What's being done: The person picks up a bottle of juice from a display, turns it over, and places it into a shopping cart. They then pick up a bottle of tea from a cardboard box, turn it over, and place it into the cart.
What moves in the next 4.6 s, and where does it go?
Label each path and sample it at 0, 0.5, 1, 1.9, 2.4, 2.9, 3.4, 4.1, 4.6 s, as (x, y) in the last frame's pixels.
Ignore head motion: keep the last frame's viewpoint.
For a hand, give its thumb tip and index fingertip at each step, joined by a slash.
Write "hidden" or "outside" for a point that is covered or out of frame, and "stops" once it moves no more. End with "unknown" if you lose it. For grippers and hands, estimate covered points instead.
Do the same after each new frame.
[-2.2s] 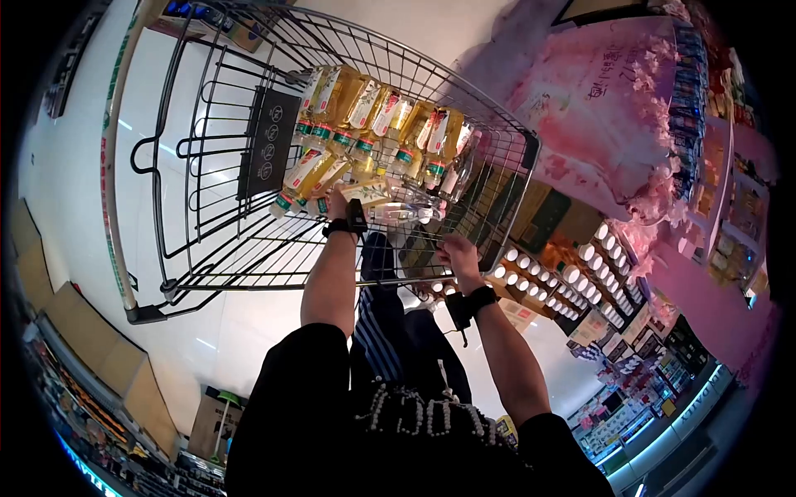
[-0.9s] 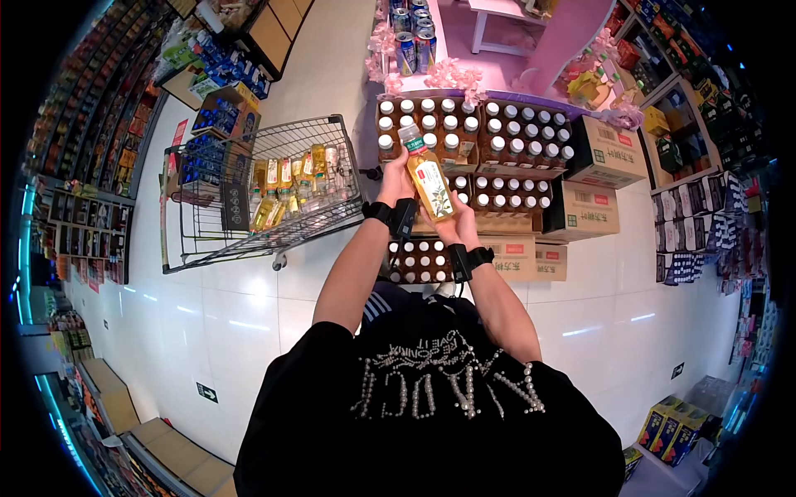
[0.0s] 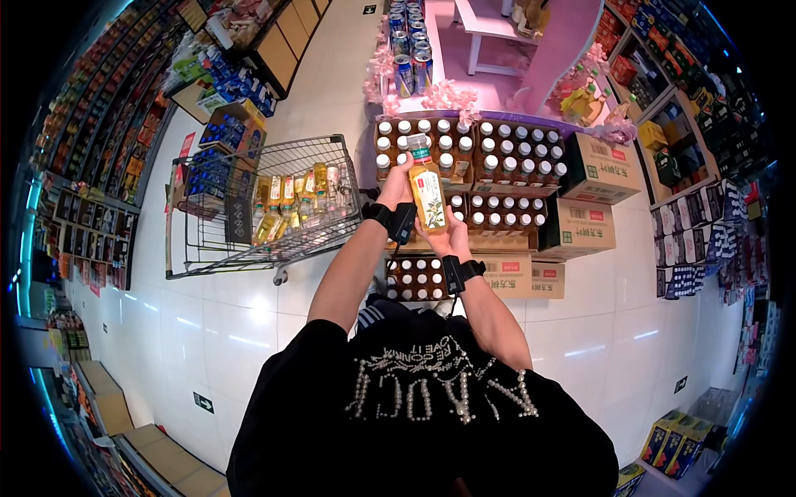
large tea bottle with leafy label: (427, 188) (441, 203) (456, 162) (463, 165) (445, 166) stops
yellow tea bottle with red-and-white label: (262, 230) (262, 230) (262, 230) (262, 230) (262, 230) (262, 230) (262, 230) (274, 242) (294, 224)
right hand: (450, 203)/(433, 198) (465, 211)/(453, 205) (479, 172)/(470, 170) (476, 173)/(469, 168) (479, 178)/(471, 176) (397, 200)/(388, 200) (320, 202)/(317, 205) (324, 206)/(322, 208) (316, 204)/(315, 205)

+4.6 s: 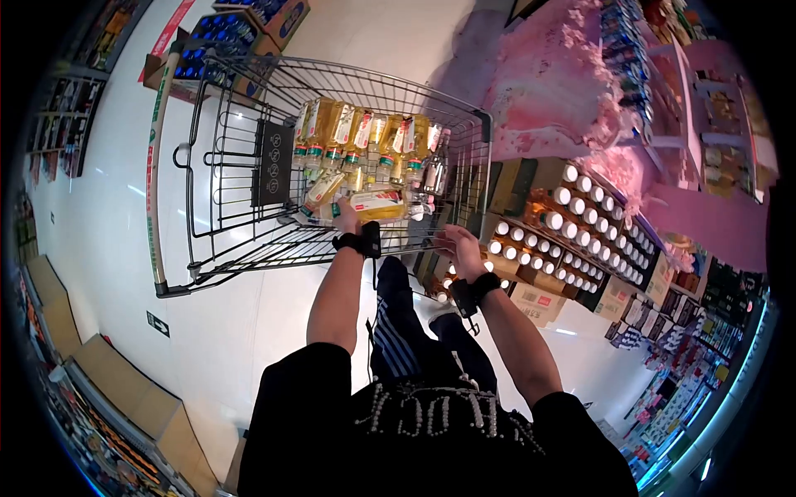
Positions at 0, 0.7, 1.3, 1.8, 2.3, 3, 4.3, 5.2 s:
yellow tea bottle with red-and-white label: (373, 205) (548, 335) (563, 371) (528, 394) (527, 406) (531, 361) (517, 322) hidden
left hand: (339, 193)/(343, 199) (564, 311)/(562, 307) (581, 358)/(585, 356) (540, 388)/(546, 387) (539, 397)/(541, 396) (540, 359)/(535, 352) (521, 322)/(519, 314) (384, 187)/(383, 181)
right hand: (450, 228)/(444, 225) (553, 334)/(541, 333) (562, 366)/(555, 364) (530, 387)/(522, 386) (528, 403)/(522, 401) (541, 354)/(532, 353) (534, 309)/(534, 299) (436, 244)/(432, 241)

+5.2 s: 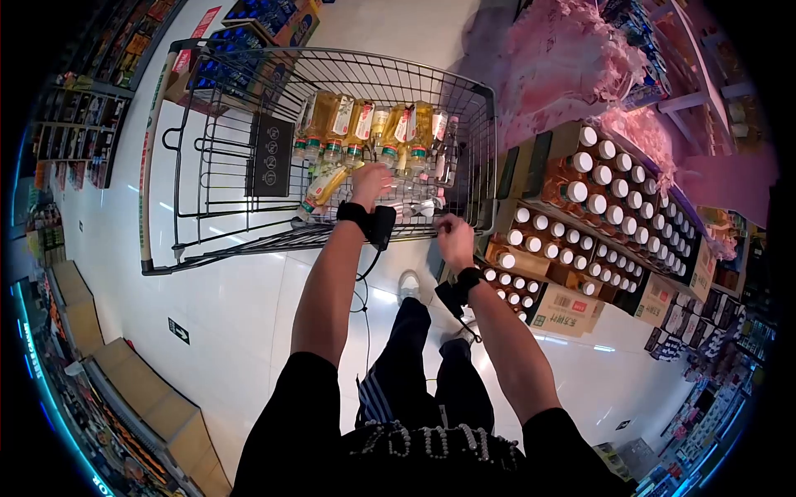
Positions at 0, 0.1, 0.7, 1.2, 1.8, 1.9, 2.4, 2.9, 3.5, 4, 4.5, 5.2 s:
wire shopping cart: (330, 155) (331, 155) (347, 165) (335, 163) (335, 170) (334, 171) stops
yellow tea bottle with red-and-white label: (422, 128) (422, 128) (421, 131) (409, 152) (404, 169) (405, 171) (418, 190) (488, 264) (633, 365) (653, 385) (658, 380) (628, 363)
left hand: (384, 165)/(385, 161) (397, 156)/(399, 155) (425, 158)/(418, 159) (396, 170)/(394, 174) (382, 191)/(380, 187) (382, 196)/(379, 189) (389, 195)/(386, 195) (461, 243)/(454, 240) (677, 353)/(672, 349) (698, 374)/(691, 372) (704, 373)/(699, 367) (656, 348)/(647, 349)
right hand: (444, 225)/(440, 221) (442, 223)/(440, 222) (433, 225)/(428, 227) (421, 239)/(415, 240) (418, 256)/(410, 254) (417, 258)/(409, 256) (452, 224)/(450, 217) (524, 260)/(506, 249) (635, 380)/(633, 366) (646, 404)/(644, 395) (652, 394)/(649, 387) (616, 379)/(620, 360)

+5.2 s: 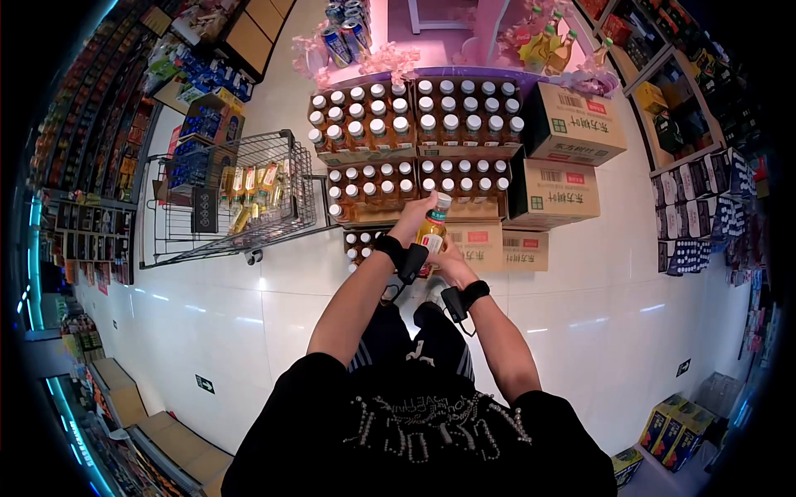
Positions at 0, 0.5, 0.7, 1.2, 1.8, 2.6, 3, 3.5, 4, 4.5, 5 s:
wire shopping cart: (234, 199) (234, 199) (234, 199) (234, 199) (234, 199) (221, 222) (229, 249) (238, 261) stops
yellow tea bottle with red-and-white label: (433, 227) (455, 206) (448, 208) stops
yellow tea bottle with red-and-white label: (269, 179) (269, 179) (269, 179) (269, 179) (269, 179) (269, 179) (269, 179) (269, 179) (275, 224) (254, 251) (356, 231)
left hand: (436, 189)/(445, 201) (455, 205)/(452, 199) (446, 209)/(443, 205) (371, 257)/(376, 255) (197, 237)/(198, 234) (206, 271)/(203, 270) (226, 284)/(231, 284) (247, 271)/(250, 269) (253, 267)/(261, 267) (224, 247)/(234, 239) (307, 233)/(322, 223)
right hand: (423, 249)/(429, 231) (451, 213)/(458, 196) (447, 214)/(449, 196) (441, 242)/(448, 226) (266, 219)/(265, 213) (270, 219)/(272, 210) (274, 222)/(275, 214) (274, 219)/(278, 216) (261, 240)/(266, 239) (239, 240)/(246, 242) (353, 208)/(354, 196)

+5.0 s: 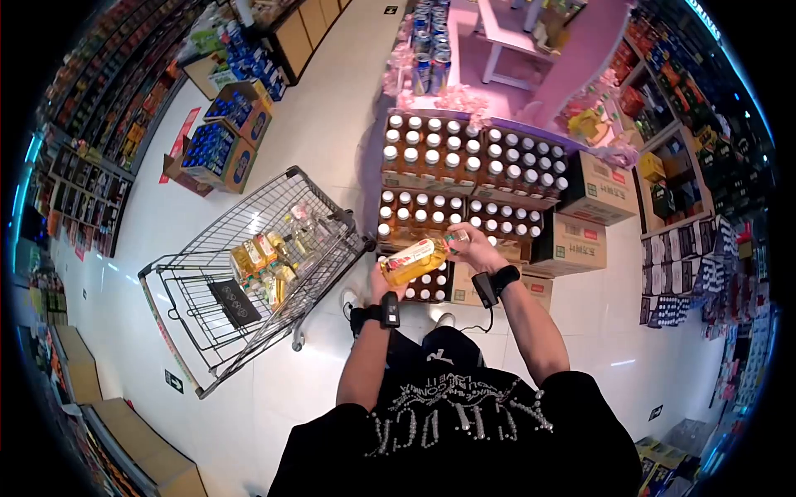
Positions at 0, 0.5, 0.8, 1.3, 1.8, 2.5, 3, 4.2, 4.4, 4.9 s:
yellow tea bottle with red-and-white label: (417, 260) (507, 296) (509, 295) (510, 294) (510, 302) (511, 254) (505, 246) hidden hidden hidden
left hand: (385, 255)/(402, 247) (498, 295)/(515, 305) (504, 296)/(515, 302) (504, 293)/(516, 299) (498, 292)/(509, 298) (502, 262)/(496, 253) (491, 260)/(489, 254) (254, 268)/(258, 267) (273, 265)/(271, 266) (280, 256)/(279, 260)
right hand: (451, 239)/(450, 229) (544, 261)/(523, 264) (543, 269)/(522, 273) (543, 267)/(523, 272) (531, 278)/(524, 275) (513, 255)/(517, 247) (500, 250)/(502, 239) (309, 244)/(309, 243) stops

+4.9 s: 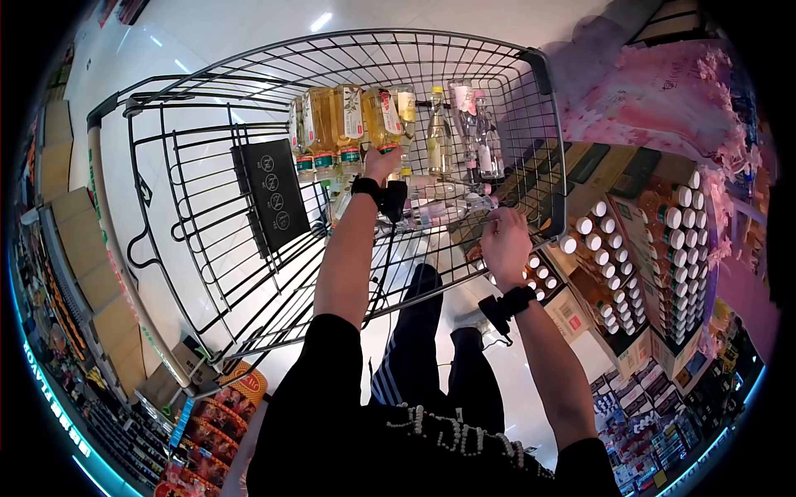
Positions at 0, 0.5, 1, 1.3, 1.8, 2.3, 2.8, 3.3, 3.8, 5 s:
yellow tea bottle with red-and-white label: (383, 121) (433, 163) (590, 328) (590, 346) (609, 365) (610, 369) (604, 362) (614, 339) (609, 333) hidden
left hand: (399, 145)/(387, 144) (421, 195)/(417, 193) (607, 341)/(591, 334) (629, 332)/(621, 319) (644, 353)/(639, 353) (642, 360)/(639, 360) (623, 372)/(628, 359) (621, 356)/(629, 351) (614, 345)/(621, 339) (347, 239)/(348, 227)
right hand: (497, 221)/(495, 216) (509, 220)/(511, 210) (613, 326)/(604, 314) (591, 361)/(589, 351) (596, 381)/(595, 367) (596, 383)/(594, 370) (600, 360)/(600, 352) (609, 336)/(607, 331) (603, 334)/(604, 324) (480, 248)/(476, 239)

